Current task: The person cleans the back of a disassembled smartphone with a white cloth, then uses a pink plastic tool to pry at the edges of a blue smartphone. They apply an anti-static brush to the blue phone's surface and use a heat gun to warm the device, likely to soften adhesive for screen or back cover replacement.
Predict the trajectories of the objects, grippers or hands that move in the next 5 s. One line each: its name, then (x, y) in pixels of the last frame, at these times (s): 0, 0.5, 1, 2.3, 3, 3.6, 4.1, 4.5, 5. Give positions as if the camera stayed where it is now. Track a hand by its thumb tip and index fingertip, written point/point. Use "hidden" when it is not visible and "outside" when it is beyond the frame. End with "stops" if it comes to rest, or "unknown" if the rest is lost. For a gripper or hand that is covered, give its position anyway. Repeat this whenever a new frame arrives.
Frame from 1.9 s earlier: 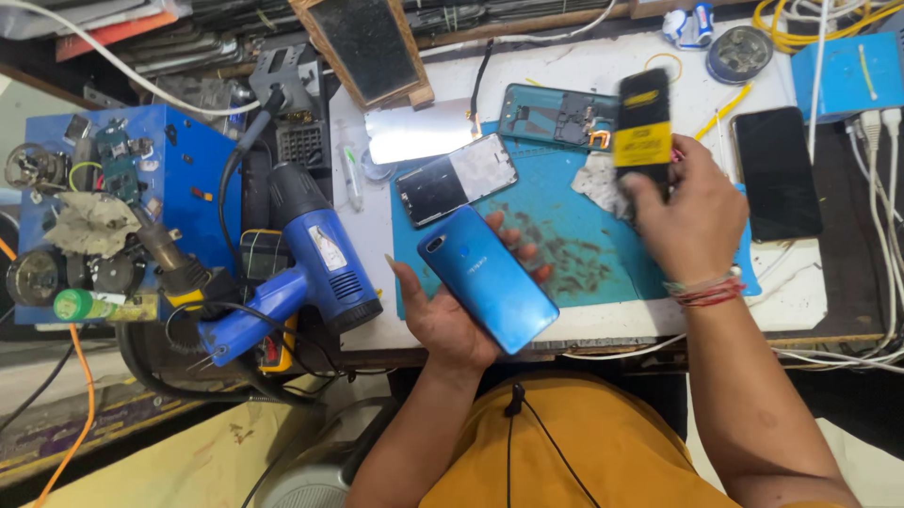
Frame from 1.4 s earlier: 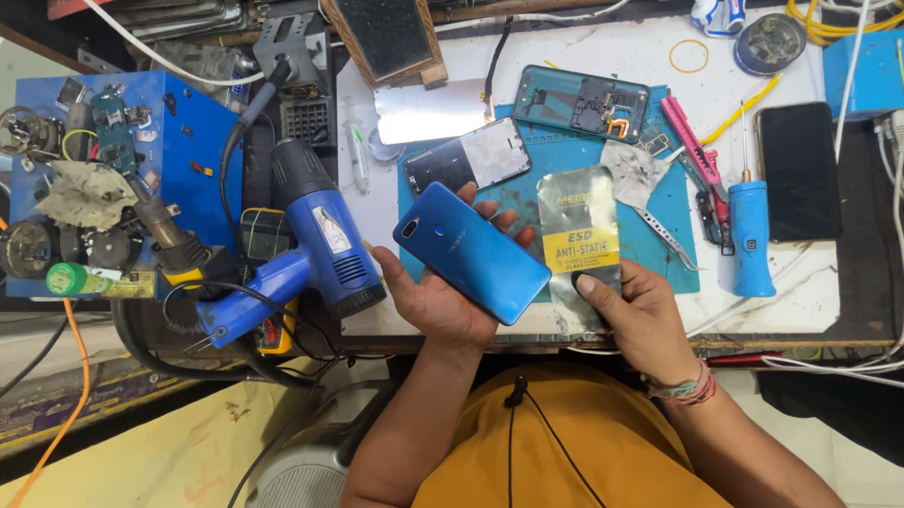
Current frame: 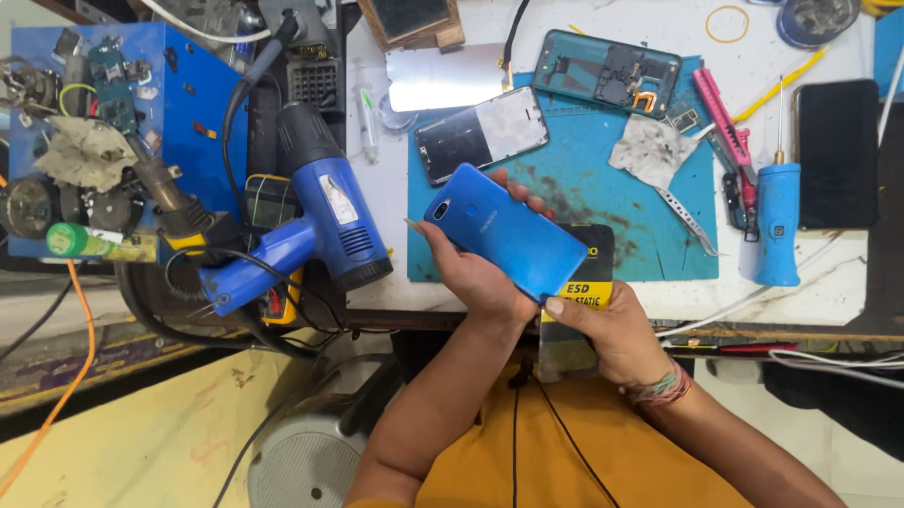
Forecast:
blue Oppo smartphone: (506, 234) (502, 233) (496, 239) (531, 250) (538, 251) (537, 251) (537, 245) (553, 260) (552, 260)
black and yellow ESD anti-static card: (576, 301) (577, 310) (577, 309) (576, 325) (574, 330) (573, 343) (567, 351) (566, 369) (572, 367)
left hand: (413, 221)/(499, 174) (413, 236)/(488, 177) (398, 233)/(468, 193) (445, 248)/(495, 214) (447, 241)/(503, 210) (452, 254)/(503, 215) (455, 254)/(500, 213) (464, 248)/(518, 218) (475, 269)/(516, 224)
right hand: (551, 304)/(544, 289) (543, 309)/(541, 290) (554, 298)/(551, 279) (556, 297)/(554, 267) (561, 306)/(563, 283) (571, 303)/(564, 293) (567, 300)/(557, 294) (554, 319)/(551, 298) (558, 309)/(557, 294)

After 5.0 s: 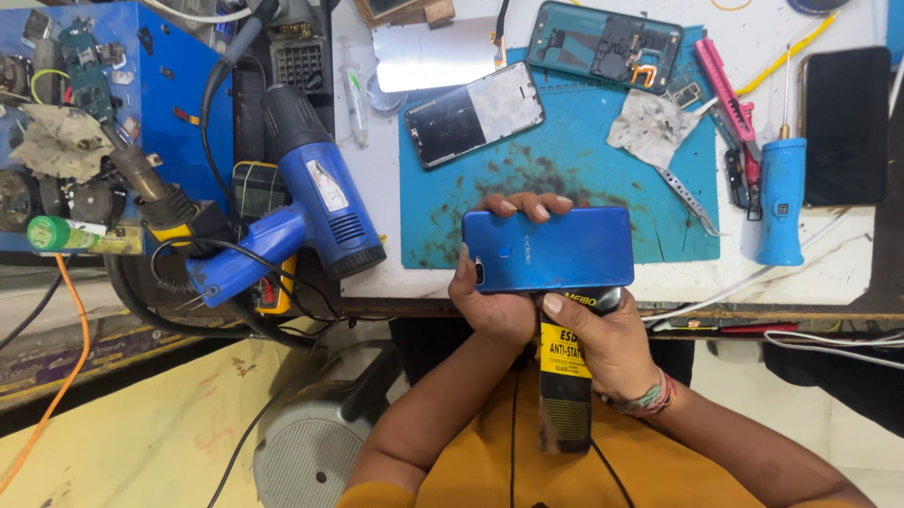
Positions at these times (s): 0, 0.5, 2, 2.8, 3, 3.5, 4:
blue Oppo smartphone: (547, 250) (546, 242) (555, 341) (563, 337) stops
black and yellow ESD anti-static card: (568, 357) (556, 355) (645, 297) (664, 301) stops
left hand: (468, 259)/(510, 213) (461, 246)/(505, 205) (509, 245)/(594, 290) (515, 257)/(607, 295) stops
right hand: (554, 299)/(553, 283) (557, 298)/(553, 287) (627, 279)/(612, 273) (648, 277)/(633, 268) stops

